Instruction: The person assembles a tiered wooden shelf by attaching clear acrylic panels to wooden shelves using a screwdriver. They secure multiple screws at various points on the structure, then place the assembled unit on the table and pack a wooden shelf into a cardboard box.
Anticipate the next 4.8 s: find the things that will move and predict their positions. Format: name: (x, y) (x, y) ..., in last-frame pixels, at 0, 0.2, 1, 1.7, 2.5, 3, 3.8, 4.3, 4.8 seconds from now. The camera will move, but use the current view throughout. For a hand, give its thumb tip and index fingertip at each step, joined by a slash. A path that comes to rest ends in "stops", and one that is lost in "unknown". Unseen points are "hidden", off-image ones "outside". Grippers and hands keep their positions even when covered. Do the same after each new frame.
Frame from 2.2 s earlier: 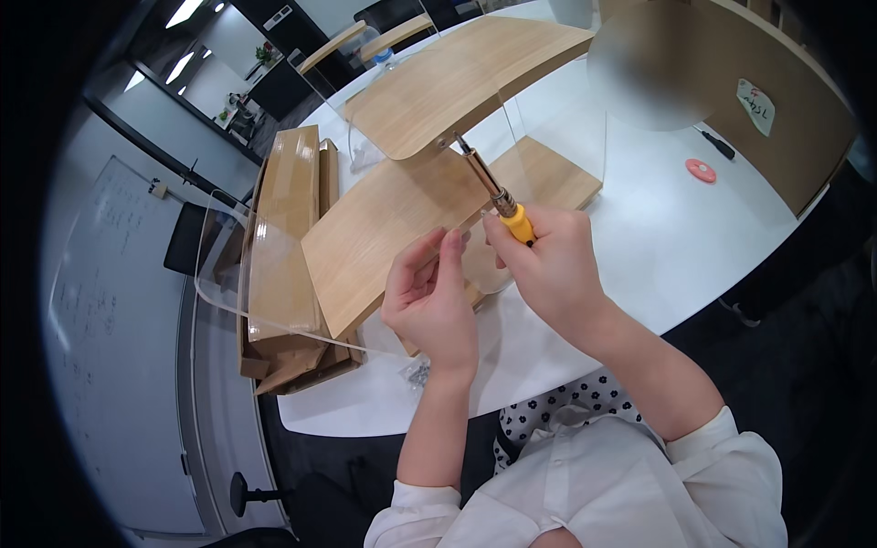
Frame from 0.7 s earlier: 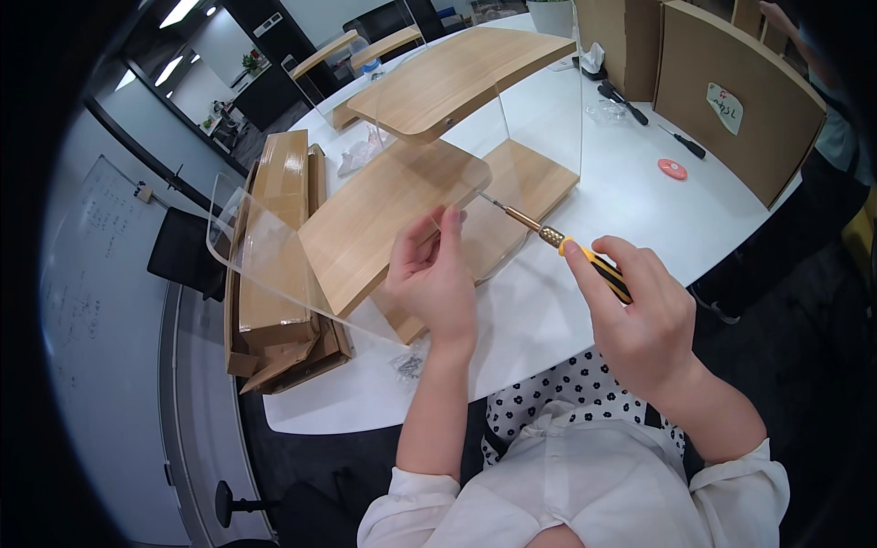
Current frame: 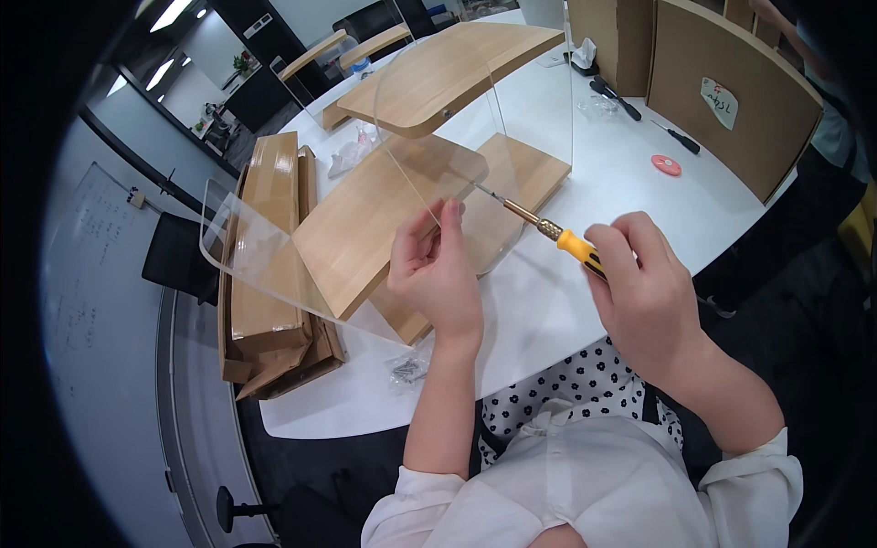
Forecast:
right hand: (593, 258)/(592, 239) (596, 264)/(599, 244) (589, 238)/(591, 251) (588, 255)/(591, 240) (587, 235)/(581, 257) (586, 254)/(588, 248) (585, 237)/(583, 256) (590, 250)/(593, 251) (601, 258)/(599, 246)

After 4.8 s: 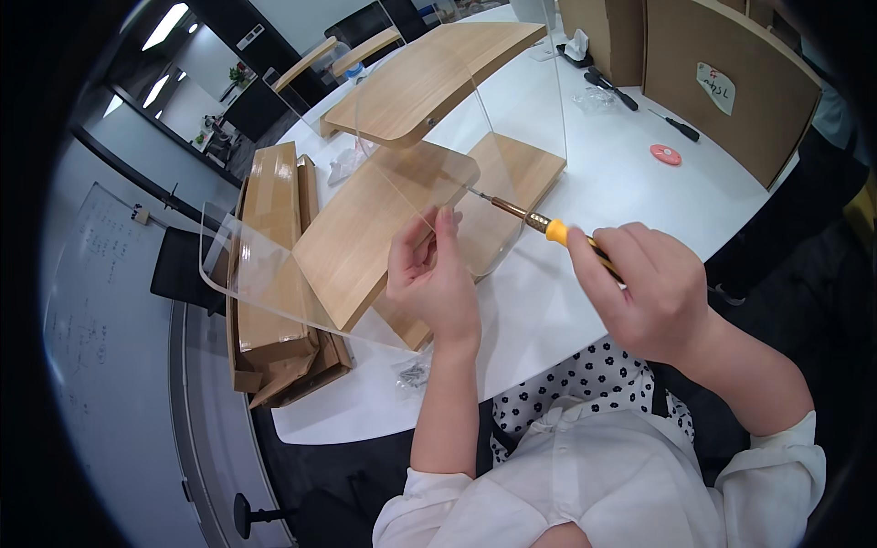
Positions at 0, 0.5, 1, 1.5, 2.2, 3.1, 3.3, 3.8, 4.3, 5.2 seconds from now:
right hand: (597, 257)/(594, 245) (583, 244)/(591, 239) (589, 235)/(579, 255) (585, 242)/(587, 242) (580, 239)/(588, 247) (586, 235)/(579, 253) (590, 249)/(592, 235) (590, 221)/(600, 231) (592, 260)/(594, 255) (569, 260)/(573, 254)

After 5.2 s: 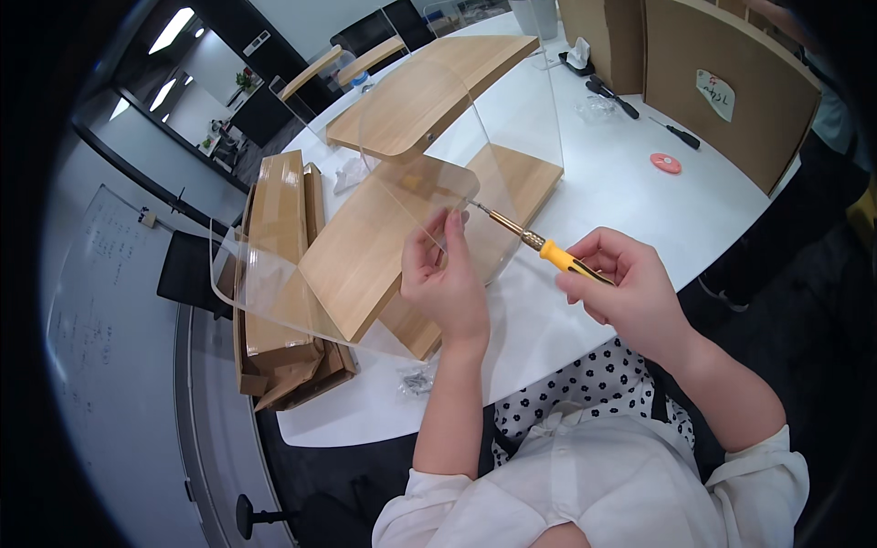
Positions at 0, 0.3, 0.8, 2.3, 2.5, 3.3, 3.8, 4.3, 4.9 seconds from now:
left hand: (455, 218)/(445, 210) (452, 215)/(443, 209) (451, 217)/(442, 210) (449, 214)/(440, 212) (447, 213)/(439, 211) (445, 217)/(433, 212) (453, 226)/(424, 214) stops
right hand: (567, 270)/(571, 264) (573, 273)/(578, 263) (578, 273)/(573, 249) (567, 263)/(577, 257) (581, 263)/(583, 259) (553, 273)/(551, 274) (544, 287)/(544, 282) (571, 285)/(564, 247) (566, 245)/(563, 259)

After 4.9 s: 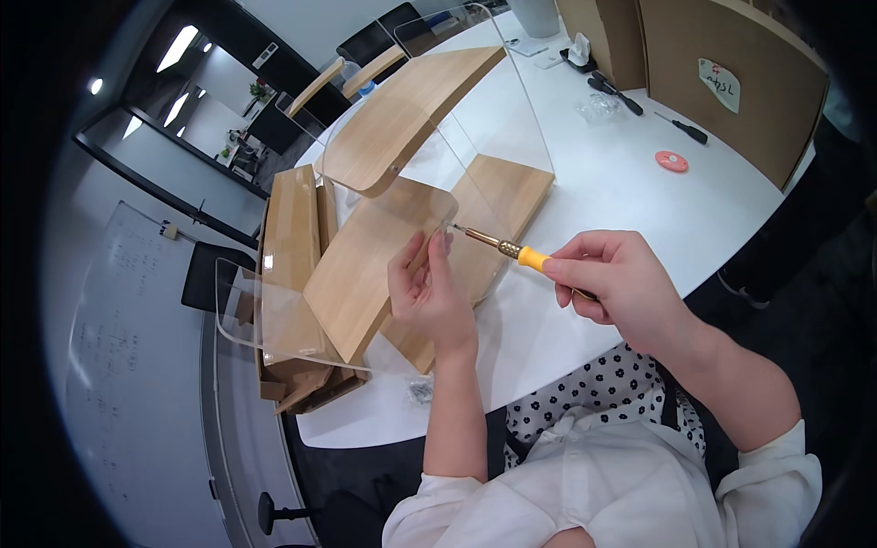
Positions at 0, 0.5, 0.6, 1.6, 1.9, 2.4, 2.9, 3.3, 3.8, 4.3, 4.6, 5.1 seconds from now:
yellow and black screwdriver: (526, 256) (525, 257) (526, 257) (529, 255) (528, 249) (530, 255) (530, 250) (528, 255) (526, 251) (524, 251) (523, 260) (599, 231)
left hand: (433, 238)/(420, 233) (436, 236)/(421, 232) (437, 236)/(422, 231) (443, 235)/(427, 231) (443, 235)/(425, 232) (446, 233)/(436, 249) (445, 233)/(429, 236) (438, 233)/(421, 230) (439, 231)/(420, 229) (439, 232)/(421, 230) (442, 233)/(425, 230) (426, 243)/(406, 229)
right hand: (549, 263)/(549, 275) (561, 281)/(560, 263) (550, 280)/(553, 273) (550, 269)/(553, 271) (568, 266)/(569, 250) (548, 274)/(550, 277) (546, 269)/(554, 262) (547, 281)/(553, 270) (550, 257)/(549, 272) (550, 275)/(556, 263) (550, 262)/(539, 279) (612, 254)/(619, 238)

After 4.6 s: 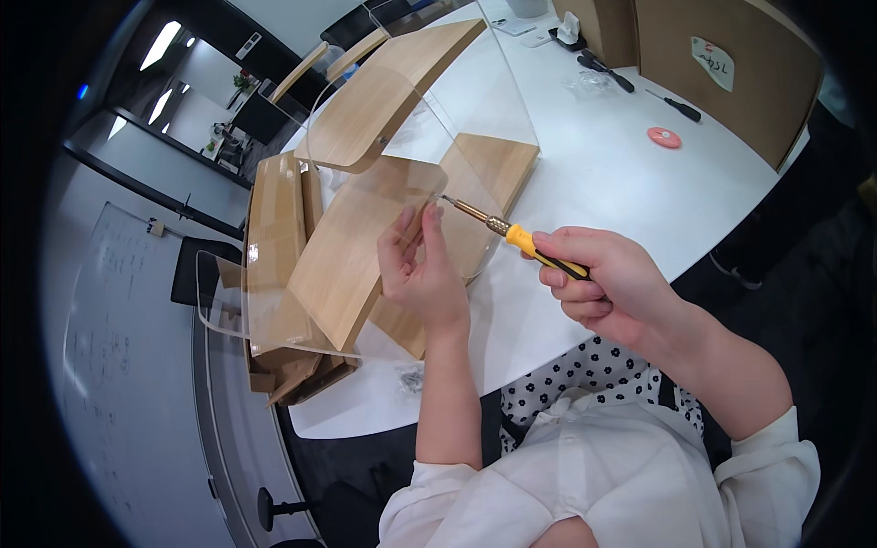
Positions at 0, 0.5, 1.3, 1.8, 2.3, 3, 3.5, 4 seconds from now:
yellow and black screwdriver: (514, 234) (591, 205) (589, 221) stops
silver screw: hidden hidden hidden hidden hidden (499, 330) (491, 245) (486, 248)
small clear bag of screws: (412, 379) (412, 379) (412, 379) (426, 378) (430, 372) hidden hidden hidden
left hand: (428, 210)/(410, 208) (411, 220)/(390, 208) (415, 401)/(411, 396) (431, 392)/(430, 383) (428, 391)/(427, 384) (481, 339)/(474, 331) (451, 257)/(447, 253) (451, 254)/(448, 253)
right hand: (542, 237)/(531, 254) (605, 229)/(612, 212) (562, 286)/(559, 271) (484, 386)/(472, 380) (468, 376)/(461, 371) (516, 334)/(516, 322) (506, 249)/(506, 255) (500, 251)/(500, 254)

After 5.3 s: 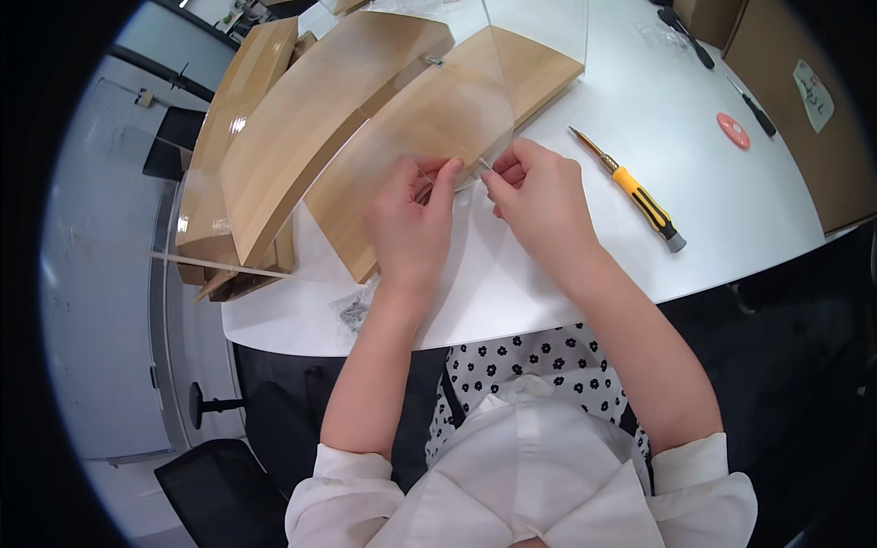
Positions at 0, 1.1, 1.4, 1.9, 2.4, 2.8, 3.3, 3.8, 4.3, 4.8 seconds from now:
yellow and black screwdriver: (626, 181) (626, 181) (625, 181) (580, 215) (566, 221) (564, 226) (558, 220) (559, 223) (557, 223) (561, 217)
right hand: (488, 172)/(497, 176) (493, 171)/(513, 176) (635, 200)/(655, 170) (605, 246)/(615, 226) (591, 255)/(592, 228) (590, 257)/(590, 231) (597, 252)/(581, 224) (579, 252)/(585, 245) (580, 228)/(575, 254) (589, 219)/(587, 245)

